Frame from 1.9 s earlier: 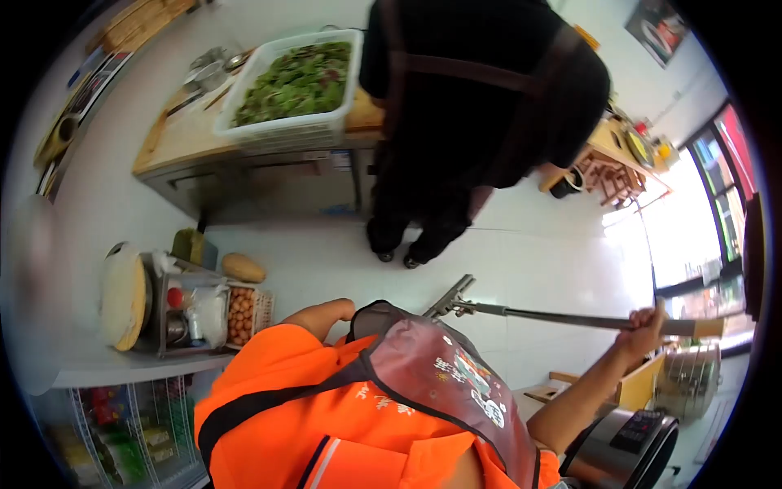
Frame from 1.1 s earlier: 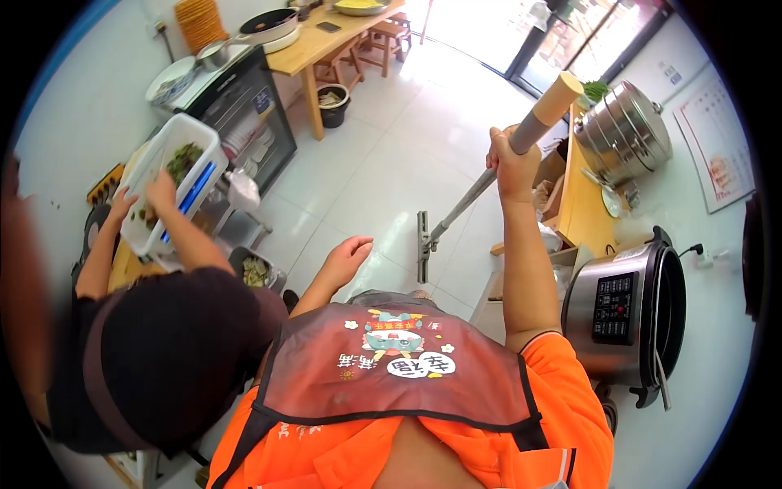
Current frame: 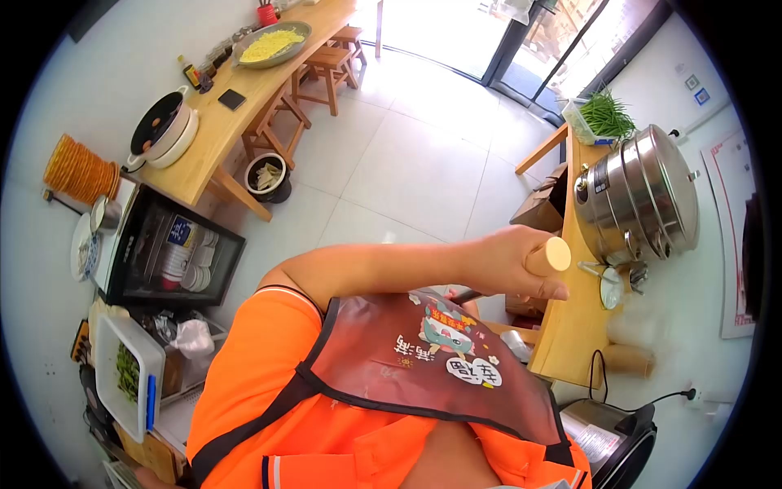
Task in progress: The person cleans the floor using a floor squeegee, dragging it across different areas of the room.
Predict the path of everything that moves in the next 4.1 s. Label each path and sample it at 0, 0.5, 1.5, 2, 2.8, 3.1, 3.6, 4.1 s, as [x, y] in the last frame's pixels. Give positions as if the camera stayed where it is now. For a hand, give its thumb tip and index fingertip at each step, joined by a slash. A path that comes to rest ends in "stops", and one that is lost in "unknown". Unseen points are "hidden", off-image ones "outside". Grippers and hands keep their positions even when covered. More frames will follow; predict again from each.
long-handled grey floor squeegee mop: [466, 297] [464, 108] [414, 11] [411, 28] [399, 52] [411, 43] [404, 67] [404, 62]
left hand: [566, 299]/[547, 280] outside/[457, 38] outside [413, 27]/[415, 33] [391, 55]/[390, 62] [409, 48]/[411, 54] [385, 69]/[381, 79] [382, 55]/[378, 62]
right hand: [473, 286]/[464, 288] [459, 134]/[456, 137] [411, 38]/[410, 39] [410, 42]/[411, 45] [394, 65]/[404, 66] [410, 59]/[416, 60] [396, 73]/[408, 73] [393, 74]/[406, 76]

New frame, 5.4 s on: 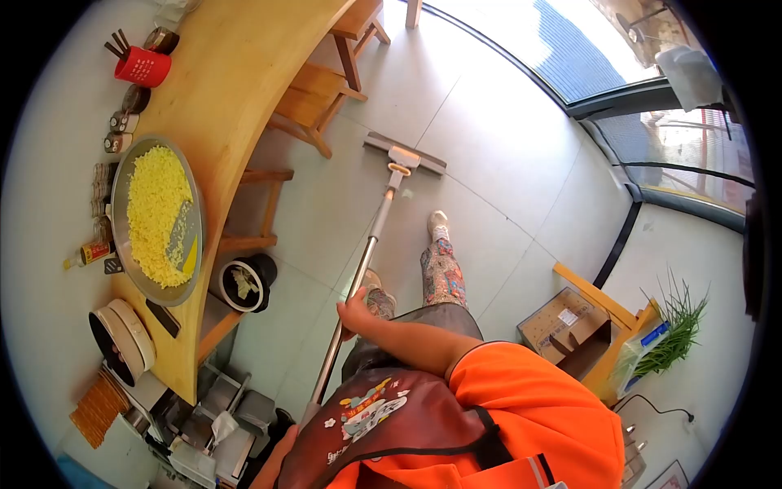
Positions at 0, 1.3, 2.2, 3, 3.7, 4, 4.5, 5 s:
long-handled grey floor squeegee mop: [364, 262] [474, 168] [518, 97] [585, 101] [636, 160] [602, 132] [652, 173] [621, 111]
left hand: [307, 430]/[306, 423] [413, 316]/[396, 324] [448, 54]/[439, 38] [563, 11]/[555, 13] [642, 115]/[631, 115] [578, 33]/[561, 31] [661, 133]/[652, 133] [616, 23]/[601, 14]
right hand: [339, 301]/[356, 294] [443, 198]/[451, 202] [456, 98]/[456, 112] [538, 77]/[532, 86] [606, 142]/[608, 149] [596, 98]/[586, 106] [621, 159]/[620, 160] [611, 78]/[602, 86]

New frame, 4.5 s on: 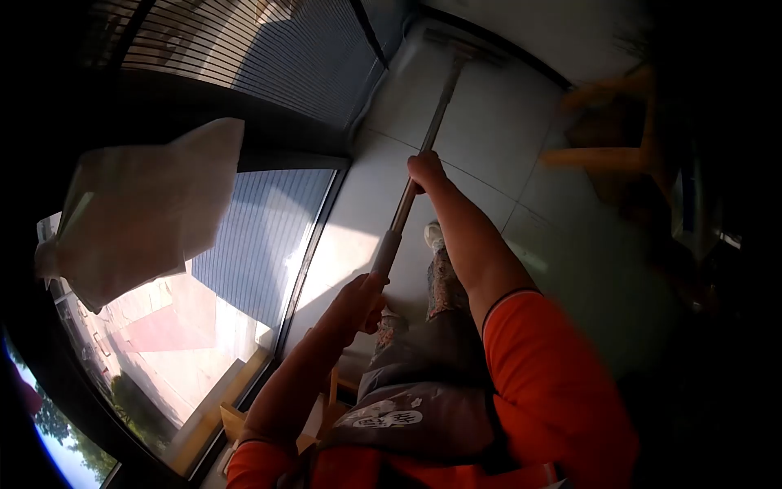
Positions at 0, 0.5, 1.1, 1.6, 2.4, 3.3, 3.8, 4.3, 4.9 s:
long-handled grey floor squeegee mop: [429, 143] [355, 256] [390, 186] [360, 278] [436, 248] [439, 224] [455, 198] [493, 160] [383, 297]
left hand: [378, 275]/[389, 288] [293, 419]/[296, 423] [347, 327]/[353, 343] [312, 420]/[314, 426] [351, 383]/[346, 393] [350, 353]/[347, 371] [366, 355]/[352, 357] [439, 296]/[431, 300] [299, 443]/[295, 444]
right hand: [415, 181]/[418, 181] [324, 309]/[344, 310] [383, 197]/[387, 206] [332, 321]/[346, 321] [402, 289]/[409, 289] [410, 250]/[421, 255] [425, 232]/[425, 238] [477, 175]/[477, 183] [341, 343]/[343, 351]

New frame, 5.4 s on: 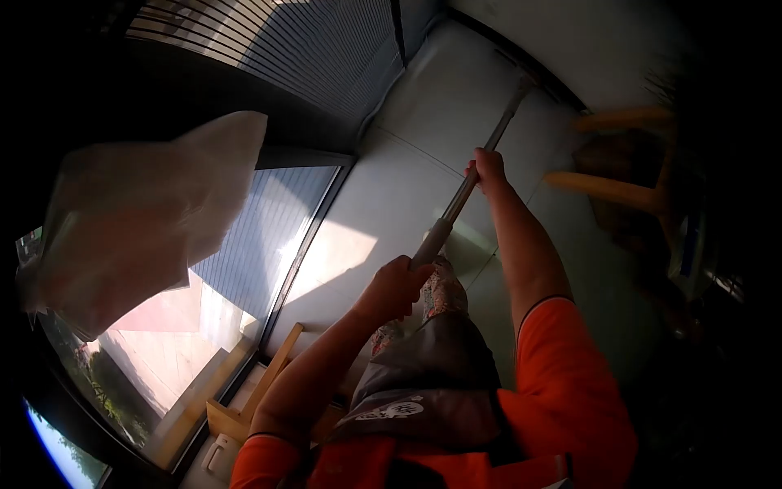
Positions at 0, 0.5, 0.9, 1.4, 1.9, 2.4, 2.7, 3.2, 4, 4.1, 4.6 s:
long-handled grey floor squeegee mop: [490, 147] [384, 222] [341, 314] [418, 207] [414, 389] [427, 443] [368, 444] [467, 453] [479, 463] [458, 457] [472, 439]
left hand: [424, 295]/[424, 275] [323, 388]/[324, 398] [295, 463]/[287, 464] [398, 370]/[384, 369] outside outside [439, 488]/[446, 481] outside/[550, 482] [571, 472]/[566, 473] [545, 465]/[542, 461] [550, 456]/[550, 448]
right hand: [475, 149]/[474, 154] [367, 250]/[380, 255] [326, 347]/[333, 350] [419, 212]/[426, 225] [420, 392]/[428, 396] [453, 440]/[458, 439] [381, 420]/[390, 417] [492, 436]/[499, 435] [488, 447]/[496, 445] [463, 438]/[469, 436] [487, 419]/[490, 416]

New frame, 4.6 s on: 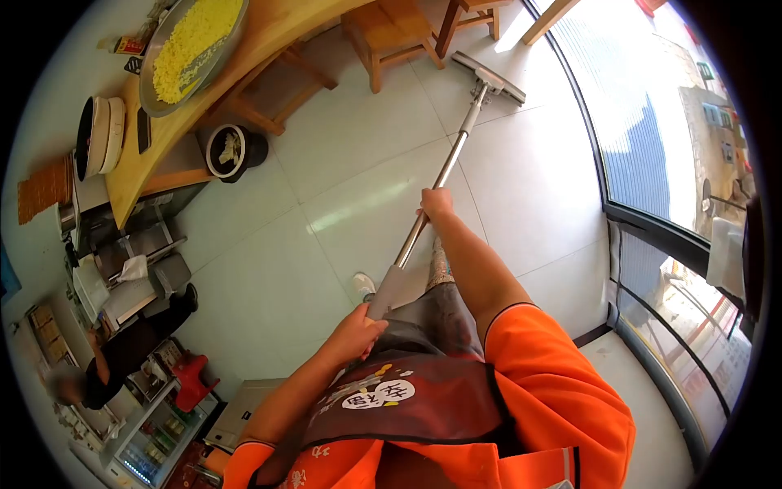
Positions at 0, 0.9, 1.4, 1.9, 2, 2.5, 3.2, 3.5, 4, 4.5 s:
long-handled grey floor squeegee mop: [447, 169] [451, 243] [385, 281] [414, 278] [466, 280] [451, 311] [518, 327] [402, 314] [515, 312] [515, 303]
left hand: [387, 324]/[381, 315] [338, 341]/[336, 322] [264, 365]/[262, 351] [295, 362]/[285, 353] [354, 353]/[345, 341] [327, 366]/[318, 355] [429, 376]/[415, 374] [256, 362]/[244, 353] [413, 356]/[395, 347] [423, 339]/[408, 340]
right hand: [426, 194]/[425, 199] [422, 246]/[419, 252] [344, 288]/[351, 294] [370, 280]/[374, 284] [436, 276]/[427, 281] [408, 304]/[409, 308] [490, 309]/[483, 311] [354, 313]/[359, 316] [480, 300]/[473, 303] [480, 287]/[480, 294]

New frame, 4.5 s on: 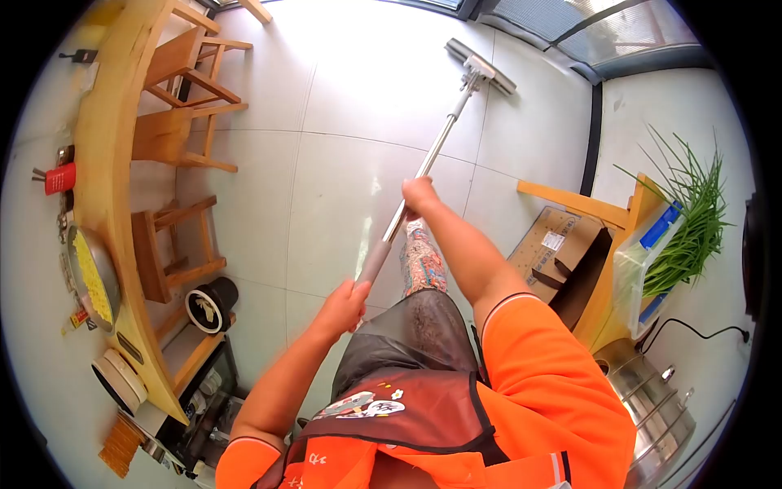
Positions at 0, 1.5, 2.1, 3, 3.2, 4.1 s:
long-handled grey floor squeegee mop: [433, 155] [275, 373] [260, 373] [275, 391] [260, 369] [241, 346]
left hand: [368, 285]/[361, 300] [285, 466]/[292, 465] [278, 468]/[278, 469] [277, 480]/[278, 482] [267, 468]/[267, 470] [262, 451]/[267, 452]
right hand: [405, 185]/[420, 189] [296, 378]/[298, 373] [272, 387]/[276, 388] [280, 422]/[289, 413] [267, 392]/[277, 393] [257, 372]/[266, 366]

